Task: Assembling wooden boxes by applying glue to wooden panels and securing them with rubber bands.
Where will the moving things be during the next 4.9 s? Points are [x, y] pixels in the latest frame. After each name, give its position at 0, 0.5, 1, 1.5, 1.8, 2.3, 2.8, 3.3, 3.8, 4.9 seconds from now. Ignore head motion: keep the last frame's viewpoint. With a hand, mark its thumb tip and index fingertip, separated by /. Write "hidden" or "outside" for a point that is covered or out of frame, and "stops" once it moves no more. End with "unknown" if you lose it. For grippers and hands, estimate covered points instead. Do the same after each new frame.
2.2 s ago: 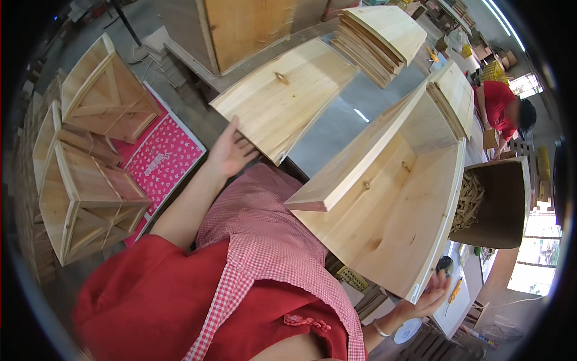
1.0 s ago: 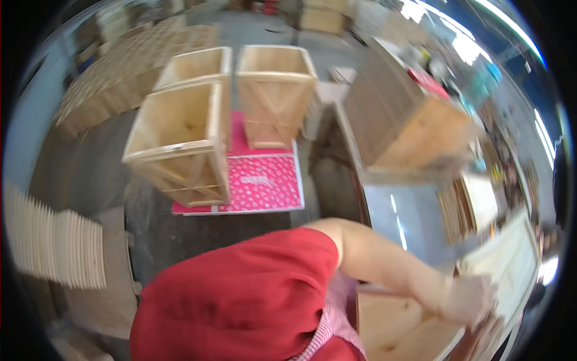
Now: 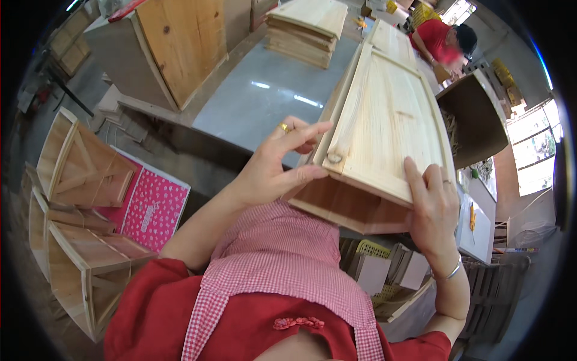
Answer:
tapered wooden box: [370, 162] [367, 166] [358, 163] [365, 155] [367, 149] [356, 135] [351, 127] [349, 128] [352, 128] [397, 166]
framed wooden side panel: [389, 126] [380, 127] [404, 147] [391, 139] [394, 132] [380, 117] [368, 113] [364, 112] [367, 110] [405, 148]
left hand: [319, 174]/[327, 125] [313, 175]/[326, 133] [309, 163]/[317, 122] [306, 168]/[315, 134] [305, 172]/[318, 138] [349, 77]/[342, 74] [345, 102]/[340, 91] [345, 102]/[338, 92] [345, 101]/[338, 93] [332, 263]/[301, 255]
right hand: [419, 193]/[414, 161] [418, 190]/[407, 157] [399, 184]/[402, 166] [397, 217]/[420, 190] [421, 225]/[431, 201] [392, 141]/[396, 127] [382, 116]/[385, 106] [384, 106]/[386, 96] [397, 100]/[398, 93] [390, 238]/[403, 218]

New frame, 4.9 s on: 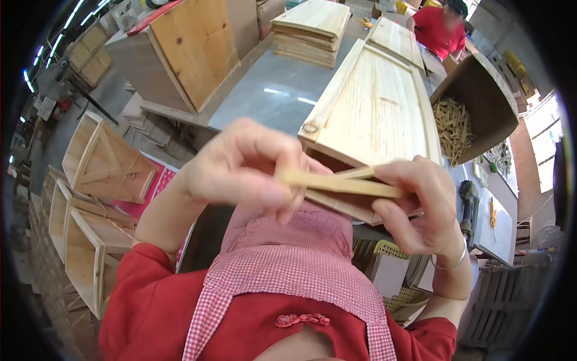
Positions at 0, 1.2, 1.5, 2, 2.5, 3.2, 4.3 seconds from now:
tapered wooden box: [370, 126] [360, 145] [365, 138] [370, 123] [364, 122] [369, 142] [367, 129]
framed wooden side panel: [374, 108] [370, 113] [372, 113] [375, 110] [370, 104] [380, 129] [363, 92]
tan rubber band: [343, 182] [364, 139] [364, 154] [369, 142] [385, 112] [389, 90] hidden
left hand: [290, 204]/[265, 200] [270, 173]/[283, 161] [283, 185]/[289, 178] [421, 215]/[437, 202] [409, 227]/[430, 210] [313, 149]/[299, 99] [319, 150]/[296, 90]
right hand: [375, 204]/[381, 177] [402, 189]/[410, 176] [415, 191]/[417, 178] [440, 147]/[443, 149] [435, 130]/[436, 128] [362, 68]/[366, 66] [333, 174]/[314, 104]

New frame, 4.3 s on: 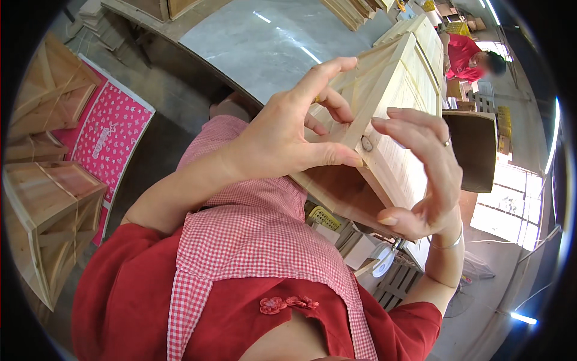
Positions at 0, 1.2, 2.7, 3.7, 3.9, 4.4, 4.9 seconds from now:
tapered wooden box: [383, 135] [373, 129] [371, 135] stops
framed wooden side panel: [410, 108] [398, 138] [406, 133] stops
tan rubber band: hidden hidden [483, 157] [317, 169] [275, 166] [248, 83] [359, 155]
left hand: [350, 164]/[350, 65] [316, 141]/[275, 49] [403, 177]/[471, 118] [242, 112]/[246, 113] [223, 136]/[243, 133] [225, 132]/[247, 128] [233, 102]/[249, 87]
right hand: [369, 219]/[390, 126] [392, 164]/[392, 169] [466, 192]/[471, 199] [403, 239]/[400, 246] [355, 221]/[357, 226] [341, 212]/[344, 211] [394, 233]/[399, 226]

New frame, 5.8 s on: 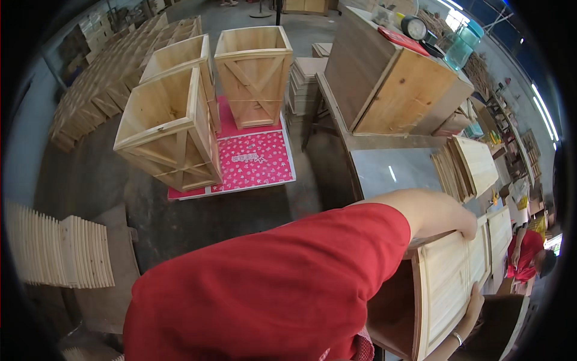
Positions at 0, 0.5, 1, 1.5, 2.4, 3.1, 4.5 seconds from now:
tapered wooden box: [433, 284] [471, 263] [464, 241] [459, 217] [487, 287] [480, 241] [463, 246]
framed wooden side panel: [453, 280] [473, 268] [471, 250] [456, 225] [493, 300] [471, 248] [459, 263]
tan rubber band: [492, 263] [495, 260] [454, 257] [422, 243] [472, 308] [460, 253] [443, 260]
tan rubber band: [469, 260] [488, 262] [447, 255] [422, 245] [469, 305] [455, 255] [441, 262]
left hand: [461, 236]/[459, 232] [522, 213]/[507, 203] [474, 196]/[466, 190] [452, 196]/[446, 182] [526, 290]/[527, 282] [521, 178]/[528, 165] [476, 144]/[473, 151]
right hand: [476, 282]/[466, 287] [517, 302]/[518, 302] [483, 279]/[504, 288] [465, 302]/[477, 295] [477, 279]/[465, 280] [533, 282]/[538, 279] unknown

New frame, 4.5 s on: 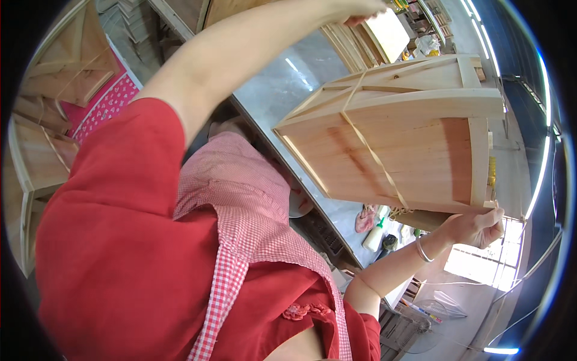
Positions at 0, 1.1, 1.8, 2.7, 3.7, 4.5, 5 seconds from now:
tapered wooden box: [392, 135] [472, 123] [500, 120] [418, 135] [438, 107] [414, 99] [398, 95]
framed wooden side panel: [392, 155] [429, 192] hidden hidden [381, 137] hidden hidden
left hand: [389, 15]/[384, 22] [473, 130]/[491, 114] [487, 68]/[481, 73] [447, 64]/[441, 72] [446, 7]/[440, 38] [452, 27]/[432, 34] [436, 16]/[420, 13]
right hand: [501, 210]/[490, 212] [485, 228]/[483, 220] [486, 211]/[481, 208] [471, 136]/[461, 142] [476, 119]/[466, 124] [478, 108]/[467, 117] [477, 108]/[467, 108]

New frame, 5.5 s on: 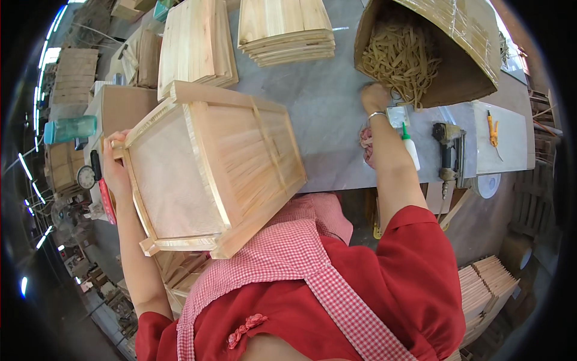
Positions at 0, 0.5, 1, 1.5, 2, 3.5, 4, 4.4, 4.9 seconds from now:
tapered wooden box: [212, 167] [208, 159] [171, 192] [171, 192] [171, 192] [195, 162] [174, 172] [204, 131] [175, 136]
tan rubber band: hidden [352, 70] [267, 77] [114, 132] [174, 207] hidden hidden hidden hidden
left hand: [107, 143]/[121, 138] [114, 136]/[130, 127] [150, 238]/[122, 207] [115, 164]/[110, 172] [170, 253]/[147, 223] [133, 173]/[135, 145] [120, 186]/[122, 157] [144, 166]/[165, 152] [149, 158]/[175, 145]
right hand: [368, 84]/[374, 87] [362, 59]/[368, 67] [150, 246]/[132, 244] [175, 109]/[202, 88] [267, 255]/[277, 186] [217, 128]/[223, 87] [197, 152]/[197, 109] [269, 107]/[271, 94] [248, 166]/[254, 132]

